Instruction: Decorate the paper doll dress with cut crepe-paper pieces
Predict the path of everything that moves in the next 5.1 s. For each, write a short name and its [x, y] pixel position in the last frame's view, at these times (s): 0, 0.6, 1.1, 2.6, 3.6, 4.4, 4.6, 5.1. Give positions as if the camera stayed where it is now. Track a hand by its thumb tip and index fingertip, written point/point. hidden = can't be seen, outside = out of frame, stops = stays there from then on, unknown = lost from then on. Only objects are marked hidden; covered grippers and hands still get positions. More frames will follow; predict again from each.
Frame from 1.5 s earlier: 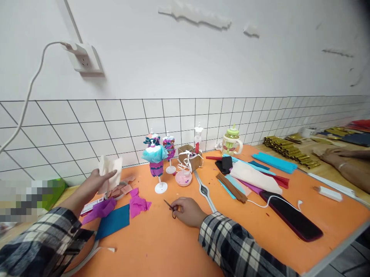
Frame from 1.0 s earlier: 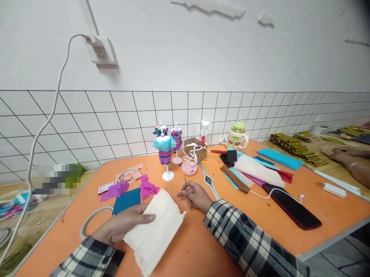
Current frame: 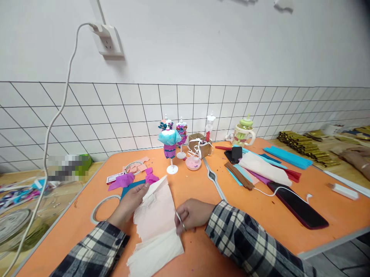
cream crepe paper sheet: [156, 229] [172, 217] [173, 215] [152, 223] [158, 235] stops
small metal scissors: [180, 220] [192, 182] [195, 179] [198, 201] [186, 226] stops
left hand: [152, 186]/[152, 194] [175, 222]/[179, 210] [175, 247]/[189, 220] [152, 207]/[160, 196] [168, 222]/[171, 208] stops
right hand: [177, 232]/[179, 224] [185, 189]/[190, 186] [192, 188]/[197, 185] [191, 206]/[193, 203] [181, 241]/[182, 242] [185, 246]/[184, 249] [184, 244]/[182, 253] [184, 243]/[184, 255]

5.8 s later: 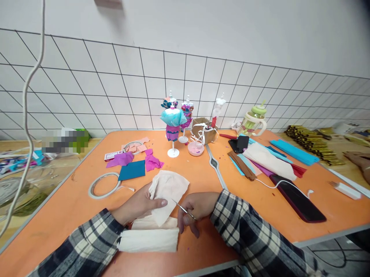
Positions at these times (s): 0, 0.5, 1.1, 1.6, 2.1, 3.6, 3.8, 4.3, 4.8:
cream crepe paper sheet: [158, 215] [158, 224] [157, 226] [157, 213] [160, 215] [160, 222] stops
small metal scissors: [184, 209] [184, 210] [184, 208] [182, 202] [183, 205] [183, 207] stops
right hand: [183, 224]/[182, 236] [183, 226]/[184, 232] [180, 220]/[180, 234] [180, 208]/[179, 228] [179, 214]/[181, 230] [181, 223]/[181, 229] [180, 219]/[180, 232] [182, 222]/[178, 232] [179, 219]/[179, 234]

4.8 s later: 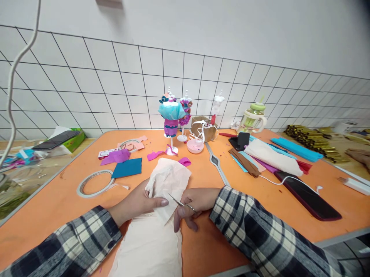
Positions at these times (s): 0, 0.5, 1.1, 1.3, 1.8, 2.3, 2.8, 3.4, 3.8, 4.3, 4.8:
small metal scissors: [182, 204] [182, 204] [182, 205] [182, 206] [181, 204] [180, 204] [181, 204] [181, 203] [184, 185] [199, 162] [194, 176]
left hand: [168, 202]/[169, 183] [167, 194]/[166, 180] [169, 199]/[170, 182] [170, 202]/[170, 187] [170, 203]/[171, 190] [170, 198]/[169, 182] [169, 199]/[165, 185] [168, 195]/[164, 185] [163, 189]/[164, 185] [168, 193]/[171, 184] [165, 186]/[166, 185]
right hand: [177, 214]/[177, 234] [177, 220]/[179, 229] [178, 221]/[178, 233] [178, 221]/[178, 234] [178, 218]/[178, 233] [175, 215]/[177, 230] [178, 222]/[178, 228] [176, 222]/[177, 227] [178, 192]/[174, 204] [188, 164]/[188, 164] [194, 172]/[187, 192]

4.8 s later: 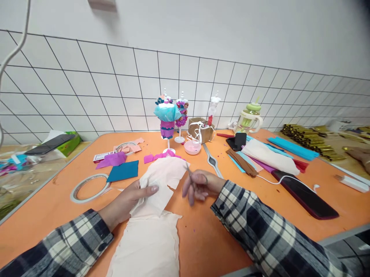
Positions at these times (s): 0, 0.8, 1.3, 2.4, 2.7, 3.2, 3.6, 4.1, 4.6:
cream crepe paper sheet: [154, 216] [154, 223] stops
small metal scissors: [191, 178] [182, 202] [181, 202] [179, 203] [180, 203] [179, 204] [179, 205] stops
left hand: [161, 189]/[163, 187] [166, 199]/[173, 184] [167, 198]/[168, 184] [168, 195]/[168, 180] [169, 196]/[167, 182] [170, 197]/[168, 181] [170, 198]/[168, 180] [171, 201]/[169, 183] [171, 202]/[170, 182]
right hand: [190, 174]/[184, 194] [174, 218]/[178, 228] [171, 217]/[177, 224] [170, 221]/[175, 225] [169, 218]/[175, 226] [170, 222]/[176, 227] [169, 222]/[175, 226] [168, 223]/[175, 227] [169, 227]/[178, 228]

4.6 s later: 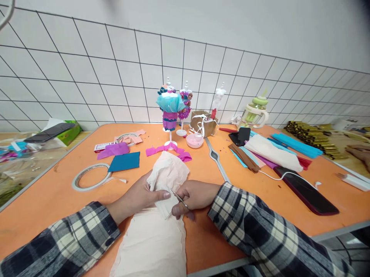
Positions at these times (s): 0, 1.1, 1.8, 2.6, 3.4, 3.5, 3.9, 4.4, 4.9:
left hand: [173, 194]/[172, 174] [169, 187]/[168, 164] [171, 189]/[169, 163] [172, 192]/[168, 163] [166, 181]/[164, 157] [166, 182]/[163, 156] [169, 187]/[165, 158] [170, 187]/[165, 158] [166, 178]/[167, 166]
right hand: [171, 217]/[179, 219] [171, 215]/[179, 217] [170, 215]/[178, 216] [170, 217]/[177, 217] [169, 214]/[185, 212] [169, 215]/[185, 212] [167, 216]/[183, 214] [167, 218]/[184, 212] [168, 211]/[184, 210]

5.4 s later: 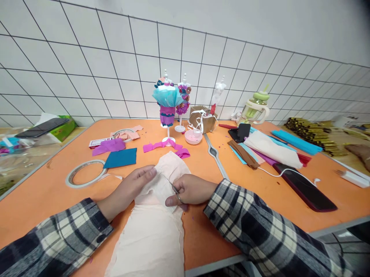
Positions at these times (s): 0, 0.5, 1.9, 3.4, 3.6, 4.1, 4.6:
left hand: [161, 172]/[163, 178] [163, 181]/[167, 183] [165, 181]/[162, 186] [167, 183]/[166, 187] stops

